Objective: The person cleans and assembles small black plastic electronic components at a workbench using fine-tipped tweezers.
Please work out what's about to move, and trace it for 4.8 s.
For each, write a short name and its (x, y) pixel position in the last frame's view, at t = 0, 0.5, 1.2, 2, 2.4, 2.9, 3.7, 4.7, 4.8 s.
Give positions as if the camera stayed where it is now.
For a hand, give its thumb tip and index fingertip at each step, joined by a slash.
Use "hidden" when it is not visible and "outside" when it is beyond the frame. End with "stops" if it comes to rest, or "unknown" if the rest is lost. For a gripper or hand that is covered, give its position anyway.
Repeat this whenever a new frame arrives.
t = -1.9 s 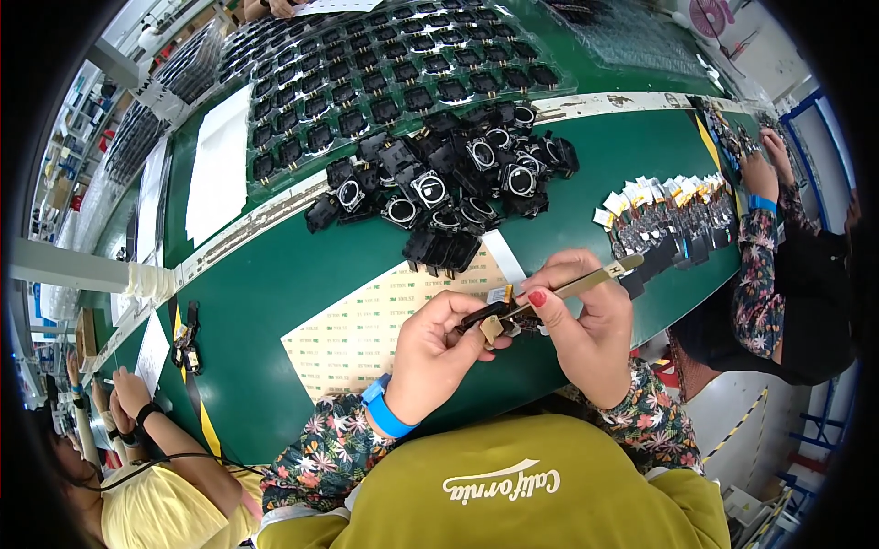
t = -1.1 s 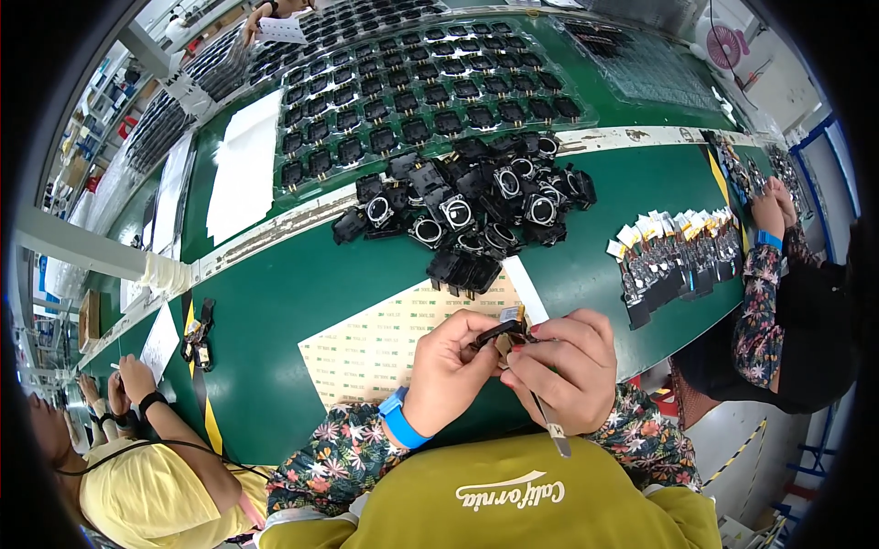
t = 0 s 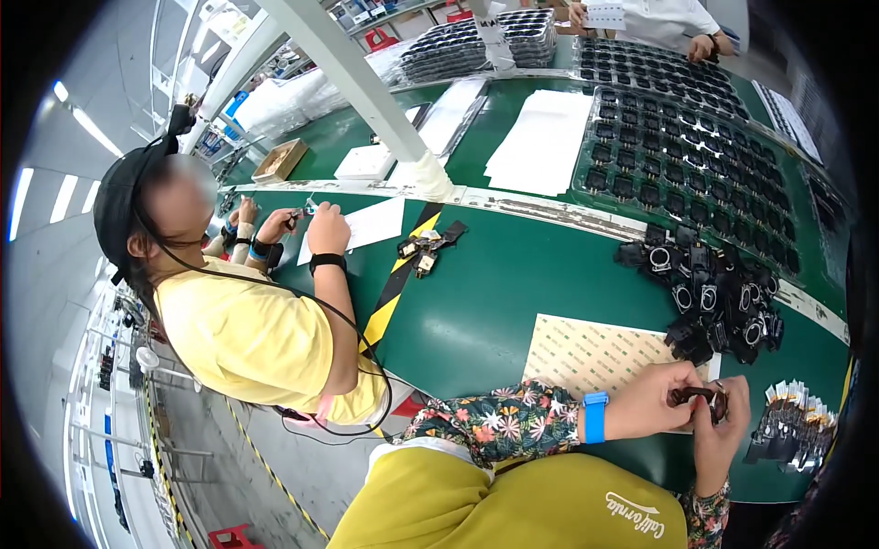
metal tweezers: hidden hidden hidden hidden hidden (748, 422) (737, 387) (656, 443) (655, 443)
black plastic housing with flex circuit: (698, 398) (692, 389) (479, 246) (444, 227) (465, 237) stops
black plastic housing: (680, 336) (680, 336) (680, 336) (680, 336) (680, 333) (663, 322) (670, 392) (673, 399) (672, 400)
flex circuit with small battery: hidden hidden hidden hidden hidden hidden (734, 406) (695, 408) (694, 412)
left hand: (691, 406)/(698, 396) (683, 395)/(696, 379) (470, 254)/(470, 245) (429, 233)/(419, 214) (665, 346)/(672, 328) (660, 333)/(673, 307) (667, 398)/(679, 382) (663, 392)/(679, 384) (662, 393)/(678, 387)
right hand: (702, 403)/(711, 394) (714, 411)/(720, 390) (684, 435)/(683, 411) (677, 433)/(678, 411) (675, 442)/(678, 421) (751, 431)/(759, 428) (742, 397)/(745, 387) (688, 434)/(690, 410) (687, 439)/(686, 410)

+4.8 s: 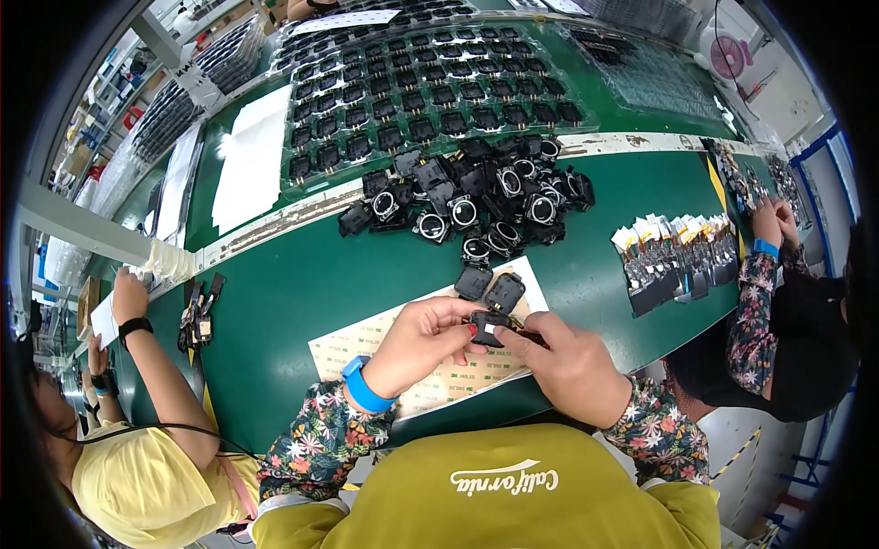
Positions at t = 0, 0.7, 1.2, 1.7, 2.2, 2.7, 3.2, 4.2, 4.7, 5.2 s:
metal tweezers: (494, 383) (494, 385) (494, 387) (493, 393) (493, 394) (591, 291) (570, 286) (585, 294) (589, 314) (582, 324)
black plastic housing: (488, 329) (487, 330) (484, 334) (486, 338) (484, 338) (485, 360) (500, 359) (499, 317) stops
flex circuit with small battery: (519, 328) (517, 329) (509, 335) (510, 339) (512, 341) (517, 375) (534, 383) (535, 315) (532, 308) (530, 308)
left hand: (470, 330)/(487, 313) (466, 335)/(485, 315) (473, 337)/(484, 320) (476, 342)/(487, 327) (479, 345)/(490, 331) (481, 366)/(497, 352) (490, 364)/(508, 354) (490, 332)/(496, 315) stops
right hand: (533, 356)/(506, 333) (534, 363)/(499, 333) (521, 367)/(490, 338) (521, 372)/(497, 348) (519, 373)/(499, 344) (572, 320)/(557, 299) (557, 307)/(547, 300) (584, 290)/(575, 287) (561, 313)/(560, 306) (550, 324)/(553, 315)

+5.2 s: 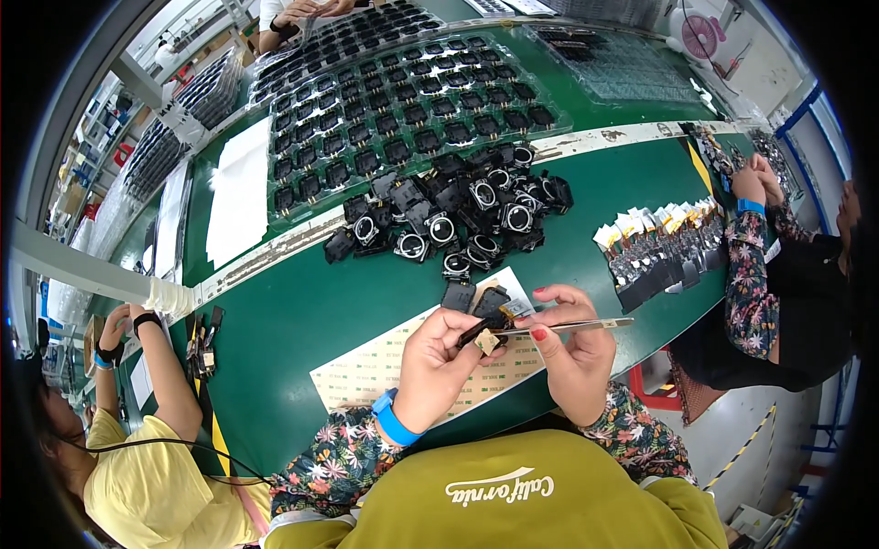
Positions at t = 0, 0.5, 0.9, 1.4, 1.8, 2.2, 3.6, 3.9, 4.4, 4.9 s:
metal tweezers: (566, 327) (574, 410) (554, 386) (531, 359) (504, 389) (484, 409) (572, 292) (488, 376) (487, 382) (491, 386)
black plastic housing: (481, 329) (476, 325) (480, 328) (391, 310) (215, 342) (223, 354) stops
black plastic housing: (457, 296) (457, 296) (457, 296) (457, 296) (457, 296) (461, 297) (462, 325) (469, 332) stops
flex circuit with small battery: (515, 316) (514, 319) (515, 325) (442, 296) (232, 324) stops
flex circuit with small battery: hidden hidden hidden hidden hidden hidden (529, 325) (501, 329) (507, 337) (511, 339)
left hand: (478, 344)/(481, 325) (473, 341)/(477, 321) (477, 342)/(478, 322) (395, 315)/(392, 288) (219, 348)/(211, 335) (429, 302)/(430, 283) (445, 335)/(462, 309) (449, 339)/(470, 318) (454, 343)/(472, 323) (457, 346)/(472, 329)
right hand: (533, 330)/(536, 321) (510, 376)/(509, 366) (499, 331)/(505, 308) (516, 352)/(510, 333) (491, 374)/(466, 360) (499, 382)/(485, 368) (534, 312)/(524, 285) (522, 354)/(486, 334) (527, 361)/(483, 338) (529, 365)/(487, 339)

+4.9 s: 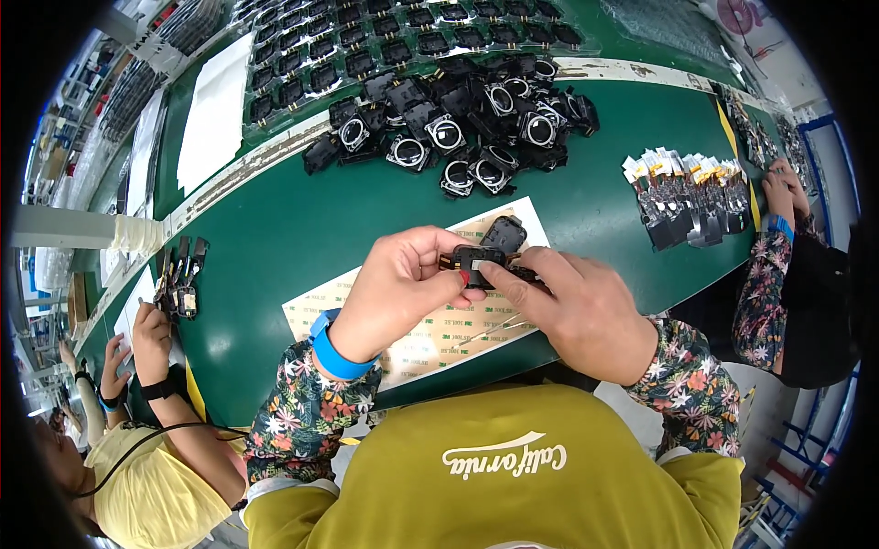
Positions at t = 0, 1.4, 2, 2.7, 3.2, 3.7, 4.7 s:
metal tweezers: (497, 328) (593, 272) (622, 294) (616, 301) (628, 296) (614, 312) (565, 284)
black plastic housing: (477, 265) (465, 274) (496, 285) (515, 281) (518, 282) (516, 277) (520, 274)
flex circuit with small battery: (523, 273) (515, 281) (544, 286) (561, 278) (566, 282) (559, 275) (561, 269)
left hand: (458, 276)/(477, 257) (464, 273)/(466, 265) (497, 286)/(499, 277) (519, 286)/(518, 277) stops
right hand: (542, 306)/(496, 271) (568, 299)/(541, 266) (588, 301)/(580, 293) (588, 296)/(579, 288) (620, 290)/(600, 278) (583, 299)/(577, 282) (563, 289)/(569, 259)

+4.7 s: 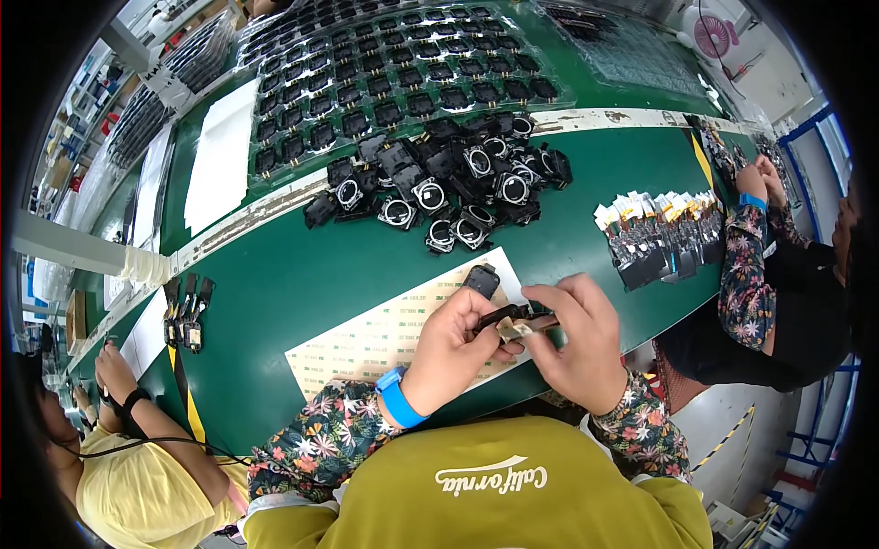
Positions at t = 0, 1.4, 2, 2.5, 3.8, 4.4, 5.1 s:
metal tweezers: (538, 324) hidden (553, 324) (662, 216) (524, 329) (596, 288) (486, 381)
black plastic housing: (501, 318) (203, 304) hidden hidden hidden hidden hidden
black plastic housing: (481, 283) (481, 283) (474, 299) (464, 320) (473, 319) (464, 308) (468, 329)
flex circuit with small battery: (536, 312) (222, 290) hidden hidden hidden hidden hidden
flex circuit with small battery: hidden hidden hidden hidden (537, 301) (547, 285) (504, 327)
row of flex circuits with batteries: (662, 235) (662, 235) (662, 235) (659, 227) (606, 257) stops
left hand: (497, 329)/(499, 317) (218, 306)/(211, 286) (460, 309)/(463, 299) (456, 323)/(455, 318) (461, 322)/(463, 318) (457, 317)/(470, 312) (456, 341)/(471, 322)
right hand: (538, 329)/(540, 301) (490, 360)/(467, 341) (564, 323)/(553, 296) (675, 233)/(674, 205) (545, 325)/(545, 306) (556, 298)/(564, 289) (521, 356)/(483, 336)

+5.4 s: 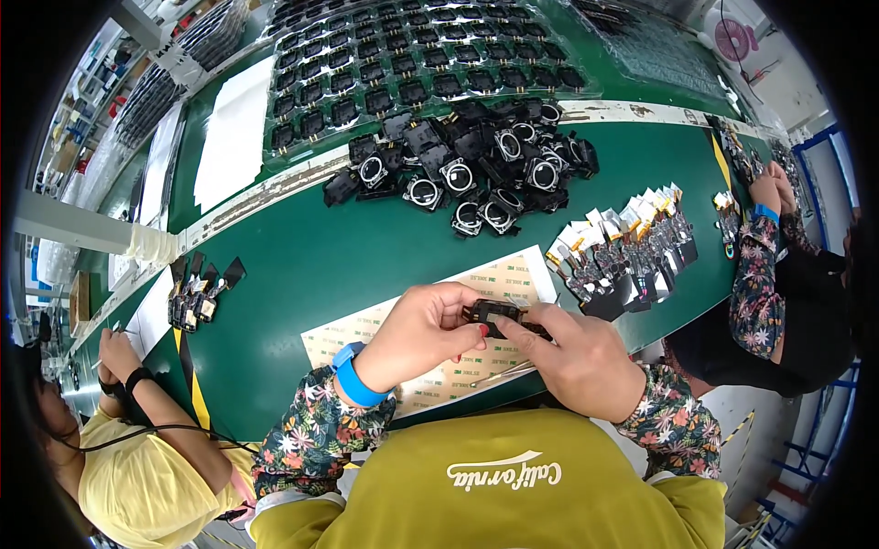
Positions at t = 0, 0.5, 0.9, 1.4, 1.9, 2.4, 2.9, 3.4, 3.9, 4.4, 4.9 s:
metal tweezers: (508, 375) (501, 379) (502, 381) (615, 320) (606, 330) (607, 318) (598, 308) (594, 325) (593, 327) (593, 411) (530, 293)
black plastic housing: (494, 317) (485, 319) (487, 319) (483, 338) (508, 355) (514, 355) (498, 302) (499, 299) (500, 302) stops
flex circuit with small battery: (530, 324) (527, 328) (525, 334) (517, 361) (528, 382) (531, 384) (543, 318) (537, 301) (540, 300) (542, 310) (543, 311)
left hand: (482, 330)/(493, 311) (482, 323)/(489, 311) (483, 325)/(488, 316) (474, 344)/(487, 334) (497, 358)/(515, 346) (503, 358)/(519, 346) (490, 318)/(505, 302) (487, 313)/(504, 292) (492, 312)/(506, 293) (492, 314)/(505, 295) (498, 318)/(509, 301)
right hand: (544, 351)/(507, 325) (542, 357)/(503, 327) (532, 359)/(502, 332) (587, 330)/(577, 318) (588, 328)/(580, 321) (605, 310)/(590, 306) (605, 300)/(586, 283) (573, 320)/(568, 304) (568, 322)/(566, 305) (544, 354)/(534, 345) (522, 312)/(532, 294)

